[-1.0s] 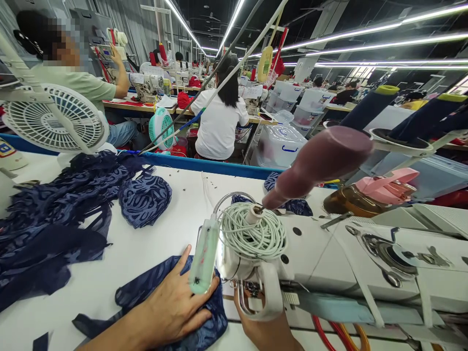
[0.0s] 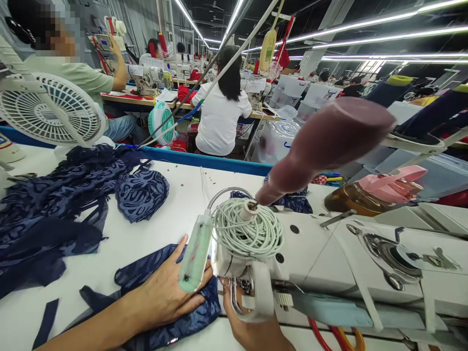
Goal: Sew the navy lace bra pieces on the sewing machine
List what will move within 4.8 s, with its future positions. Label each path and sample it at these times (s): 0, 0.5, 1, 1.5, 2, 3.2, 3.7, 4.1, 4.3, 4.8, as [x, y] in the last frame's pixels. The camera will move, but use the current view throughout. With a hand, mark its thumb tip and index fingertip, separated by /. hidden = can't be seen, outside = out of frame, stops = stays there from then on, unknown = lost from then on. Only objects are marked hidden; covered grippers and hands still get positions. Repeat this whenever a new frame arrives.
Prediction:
navy lace bra piece: [161, 291] [160, 291] [159, 291] [161, 291] [152, 293] [154, 299] [150, 290] [148, 287] [152, 285] [151, 283]
left hand: [207, 293]/[218, 272] [204, 292]/[216, 271] [203, 289]/[215, 277] [202, 293]/[213, 283] [220, 339]/[222, 310] [221, 313]/[221, 307] [213, 334]/[210, 293] [192, 285]/[207, 275] [202, 292]/[208, 282] [213, 305]/[213, 292]
right hand: [238, 299]/[220, 285] [233, 296]/[222, 285] [250, 291]/[233, 271] [249, 295]/[233, 278] [241, 290]/[233, 295] [230, 297]/[220, 302] [224, 313]/[214, 308] [229, 288]/[223, 287] [229, 280]/[220, 280] [221, 280]/[216, 276]

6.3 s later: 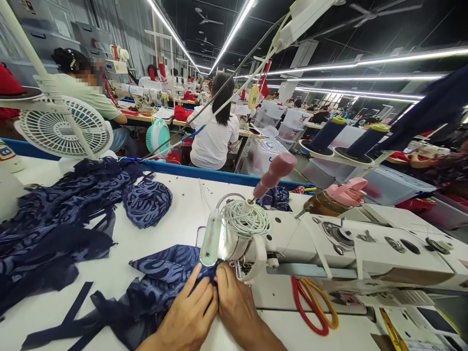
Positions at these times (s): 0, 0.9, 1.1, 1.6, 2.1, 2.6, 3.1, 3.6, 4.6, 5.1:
navy lace bra piece: [162, 283] [169, 283] [170, 281] [164, 291] [167, 291] [167, 289] [165, 279] [169, 273] [173, 283] [182, 282]
left hand: [215, 303]/[220, 293] [204, 301]/[217, 292] [180, 312]/[194, 306] [170, 332]/[170, 328] [154, 328]/[163, 306] [151, 314]/[159, 295] [144, 296]/[151, 293] [146, 277]/[162, 263] [186, 329]/[198, 304] [208, 328]/[212, 335]
right hand: [224, 281]/[214, 277] [241, 301]/[236, 303] [224, 302]/[208, 297] [213, 285]/[204, 290] [213, 285]/[204, 289] [210, 291]/[200, 288] [186, 280]/[175, 280] [186, 279]/[179, 281] [196, 338]/[183, 334] [212, 318]/[203, 307]

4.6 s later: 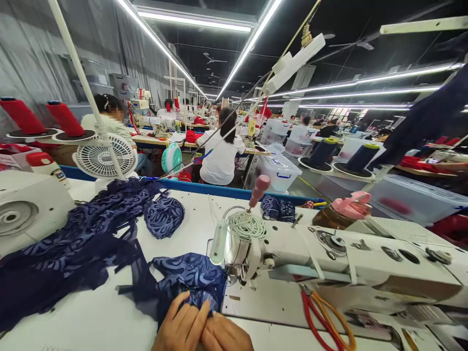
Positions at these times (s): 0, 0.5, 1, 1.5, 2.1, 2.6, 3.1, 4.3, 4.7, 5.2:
navy lace bra piece: [186, 285] [194, 285] [188, 279] [185, 281] [184, 283] [186, 281] [188, 281] [185, 280] [185, 277] [186, 272]
left hand: [199, 325]/[209, 307] [217, 322]/[221, 333] [228, 304]/[223, 317] [214, 272]/[217, 284] [219, 279]/[224, 279] [228, 314]/[231, 289] [229, 293]/[230, 297] [222, 305]/[227, 288] [223, 298]/[226, 287] [223, 293]/[231, 286]
right hand: [207, 334]/[195, 332] [221, 322]/[213, 312] [231, 315]/[227, 327] [235, 305]/[231, 315] [233, 305]/[227, 309] [240, 301]/[229, 301] [247, 293]/[240, 302] [239, 307]/[226, 291] [241, 303]/[229, 287] [243, 302]/[230, 289]

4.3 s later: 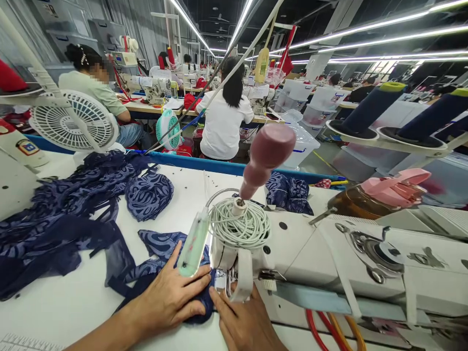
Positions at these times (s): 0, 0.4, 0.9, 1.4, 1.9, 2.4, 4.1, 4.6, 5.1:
navy lace bra piece: [161, 273] [161, 269] [161, 265] [163, 260] [162, 259] [162, 257] [141, 319] outside hidden
left hand: [204, 304]/[213, 283] [205, 297]/[211, 282] [204, 293]/[216, 283] [204, 283]/[213, 277] [201, 283]/[215, 286] [200, 285]/[216, 283] outside outside unknown
right hand: [224, 307]/[210, 289] [227, 302]/[214, 283] [229, 303]/[214, 287] [231, 301]/[213, 280] [226, 306]/[213, 282] [227, 304]/[214, 281] outside/[184, 336] unknown

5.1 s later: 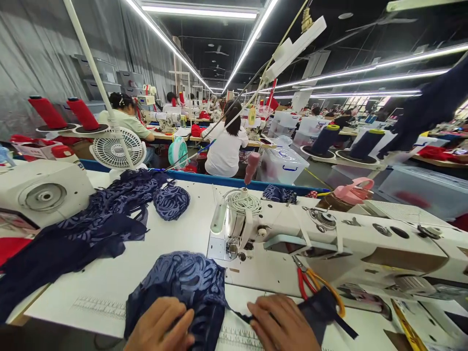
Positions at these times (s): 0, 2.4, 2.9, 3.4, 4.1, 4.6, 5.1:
navy lace bra piece: hidden [235, 336] [230, 335] [221, 341] [218, 311] [211, 311] [183, 309]

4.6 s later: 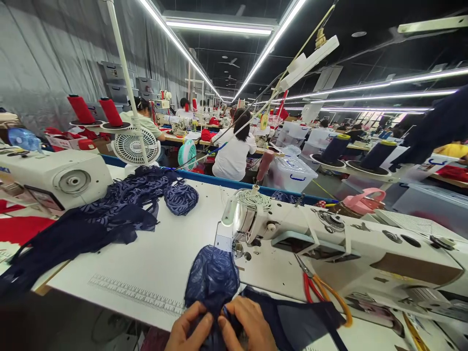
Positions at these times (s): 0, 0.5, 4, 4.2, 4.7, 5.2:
navy lace bra piece: [218, 300] [194, 291] [207, 293] [206, 292] [201, 293] [210, 300]
right hand: [223, 317]/[225, 318] [191, 260]/[190, 256] unknown

